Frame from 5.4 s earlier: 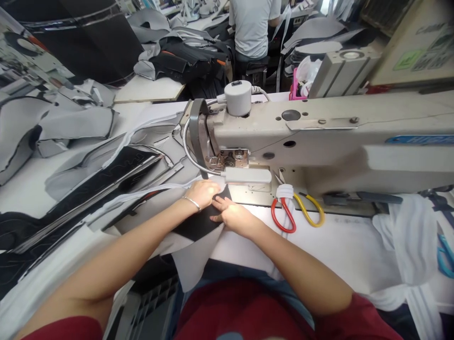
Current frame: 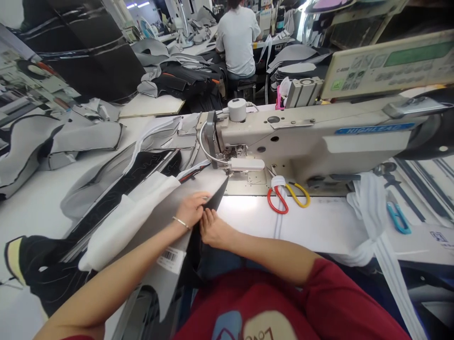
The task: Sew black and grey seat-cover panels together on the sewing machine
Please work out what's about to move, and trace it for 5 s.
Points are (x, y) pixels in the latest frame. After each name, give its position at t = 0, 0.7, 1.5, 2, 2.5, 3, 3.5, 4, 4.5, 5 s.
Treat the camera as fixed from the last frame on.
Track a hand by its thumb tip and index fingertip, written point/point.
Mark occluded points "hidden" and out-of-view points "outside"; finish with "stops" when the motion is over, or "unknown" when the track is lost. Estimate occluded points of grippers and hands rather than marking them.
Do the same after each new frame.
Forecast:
black and grey seat cover: (131, 208) (143, 207) (142, 205) (151, 205) (159, 190) (150, 192) (146, 191) (148, 183) (149, 181) (151, 173)
left hand: (199, 206)/(209, 207) (221, 204)/(228, 203) (226, 191)/(229, 188) (220, 205)/(227, 202) (220, 205)/(228, 202) (223, 200)/(229, 199) (228, 188)/(230, 188) (214, 209)/(225, 201) (217, 200)/(227, 198) (217, 189)/(228, 187)
right hand: (206, 232)/(202, 221) (220, 229)/(219, 231) (222, 217)/(219, 215) (223, 231)/(221, 232) (224, 232)/(223, 235) (223, 225)/(222, 227) (224, 213)/(224, 217) (218, 216)/(217, 217) (223, 216)/(224, 220) (225, 203)/(225, 208)

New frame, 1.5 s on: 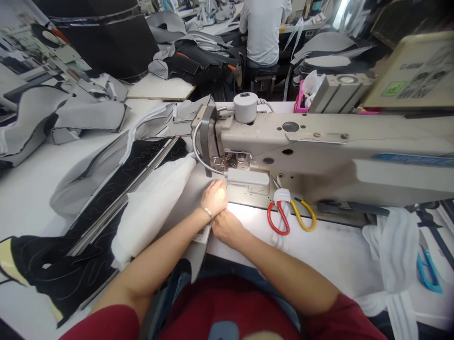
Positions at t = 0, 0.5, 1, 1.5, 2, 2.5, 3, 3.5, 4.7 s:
black and grey seat cover: (124, 203) (133, 205) (144, 190) (135, 190) (132, 186) (134, 179) (136, 176) (140, 167) (137, 160)
left hand: (221, 197)/(226, 194) (212, 213)/(220, 209) (212, 212)/(222, 210) (216, 207)/(223, 206) (225, 193)/(226, 193) (204, 218)/(217, 210) (209, 206)/(222, 205) (212, 193)/(225, 192) (216, 197)/(221, 198)
right hand: (213, 225)/(211, 221) (211, 243)/(209, 242) (211, 243)/(211, 246) (212, 235)/(211, 236) (215, 222)/(215, 224) (208, 225)/(208, 224) (213, 226)/(214, 229) (218, 211)/(218, 215) (235, 197)/(225, 197)

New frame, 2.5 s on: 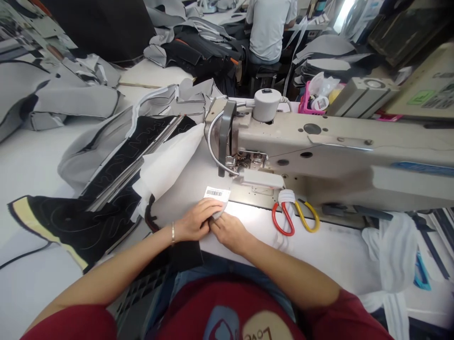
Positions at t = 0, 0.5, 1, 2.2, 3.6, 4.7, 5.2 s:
black and grey seat cover: (135, 175) (137, 172) (141, 162) (138, 154) (146, 144) (103, 167) (101, 193)
left hand: (209, 218)/(223, 210) (214, 206)/(226, 204) (216, 192)/(229, 191) (220, 196)/(225, 197) (227, 170)/(227, 174) (88, 221)/(104, 222) unknown
right hand: (212, 225)/(211, 224) (218, 226)/(218, 229) (222, 210)/(222, 214) (240, 197)/(229, 197) (242, 191)/(234, 182) (242, 190)/(236, 182) (161, 158)/(171, 134)

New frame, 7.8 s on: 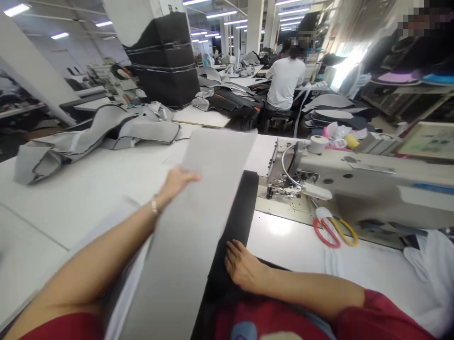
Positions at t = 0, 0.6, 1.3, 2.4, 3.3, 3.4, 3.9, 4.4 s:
black and grey seat cover: (181, 264) (186, 229) (193, 221) (207, 208) (210, 219) stops
left hand: (194, 179)/(191, 175) (213, 207)/(223, 205) (229, 182)/(230, 182) (253, 203)/(254, 203) (263, 211)/(264, 210) (264, 210)/(265, 210) (268, 214)/(268, 214) (271, 204)/(269, 204)
right hand: (232, 272)/(226, 258) (237, 221)/(232, 210) (242, 229)/(237, 223) (244, 236)/(243, 238) (255, 247)/(253, 247) (255, 246)/(254, 246) (259, 241)/(258, 245) (263, 222)/(261, 224)

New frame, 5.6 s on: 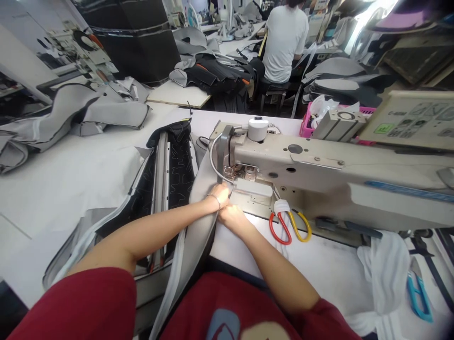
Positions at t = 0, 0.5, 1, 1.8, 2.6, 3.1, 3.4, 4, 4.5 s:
black and grey seat cover: (152, 217) (153, 234) (157, 223) (148, 214) (145, 215) (148, 211) (152, 207) (156, 205) (161, 199)
left hand: (226, 197)/(227, 197) (168, 239)/(178, 227) (132, 211)/(145, 200) (177, 205)/(181, 199) (213, 215)/(221, 214) (221, 206)/(227, 204) (225, 199)/(227, 199) (213, 219)/(219, 219) (222, 204)/(227, 206)
right hand: (221, 214)/(223, 216) (218, 212)/(219, 210) (213, 227)/(203, 221) (205, 229)/(202, 228) (203, 239)/(201, 232) (211, 227)/(208, 223) (218, 214)/(215, 214) (203, 241)/(205, 245) (213, 221)/(211, 223)

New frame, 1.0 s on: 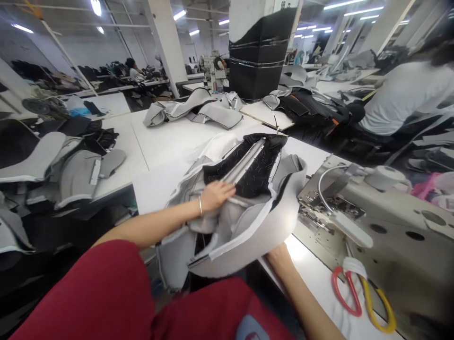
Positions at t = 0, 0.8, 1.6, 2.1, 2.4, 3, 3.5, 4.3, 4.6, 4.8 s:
black and grey seat cover: (231, 208) (231, 198) (228, 197) (231, 195) (233, 194) (237, 194) (241, 192) (245, 188) (249, 188) (250, 188)
left hand: (226, 190)/(234, 187) (260, 204)/(262, 201) (274, 229)/(280, 233) (283, 226)/(287, 228) (288, 223)/(288, 224) (274, 233)/(278, 237) (285, 225)/(287, 229) (274, 229)/(282, 229) (273, 228)/(278, 233) unknown
right hand: (268, 240)/(259, 229) (261, 237)/(256, 234) (257, 244)/(255, 237) (267, 238)/(264, 233) (275, 231)/(270, 230) (255, 245)/(253, 250) (268, 235)/(264, 235) (257, 239)/(253, 240) (262, 243)/(261, 246) unknown

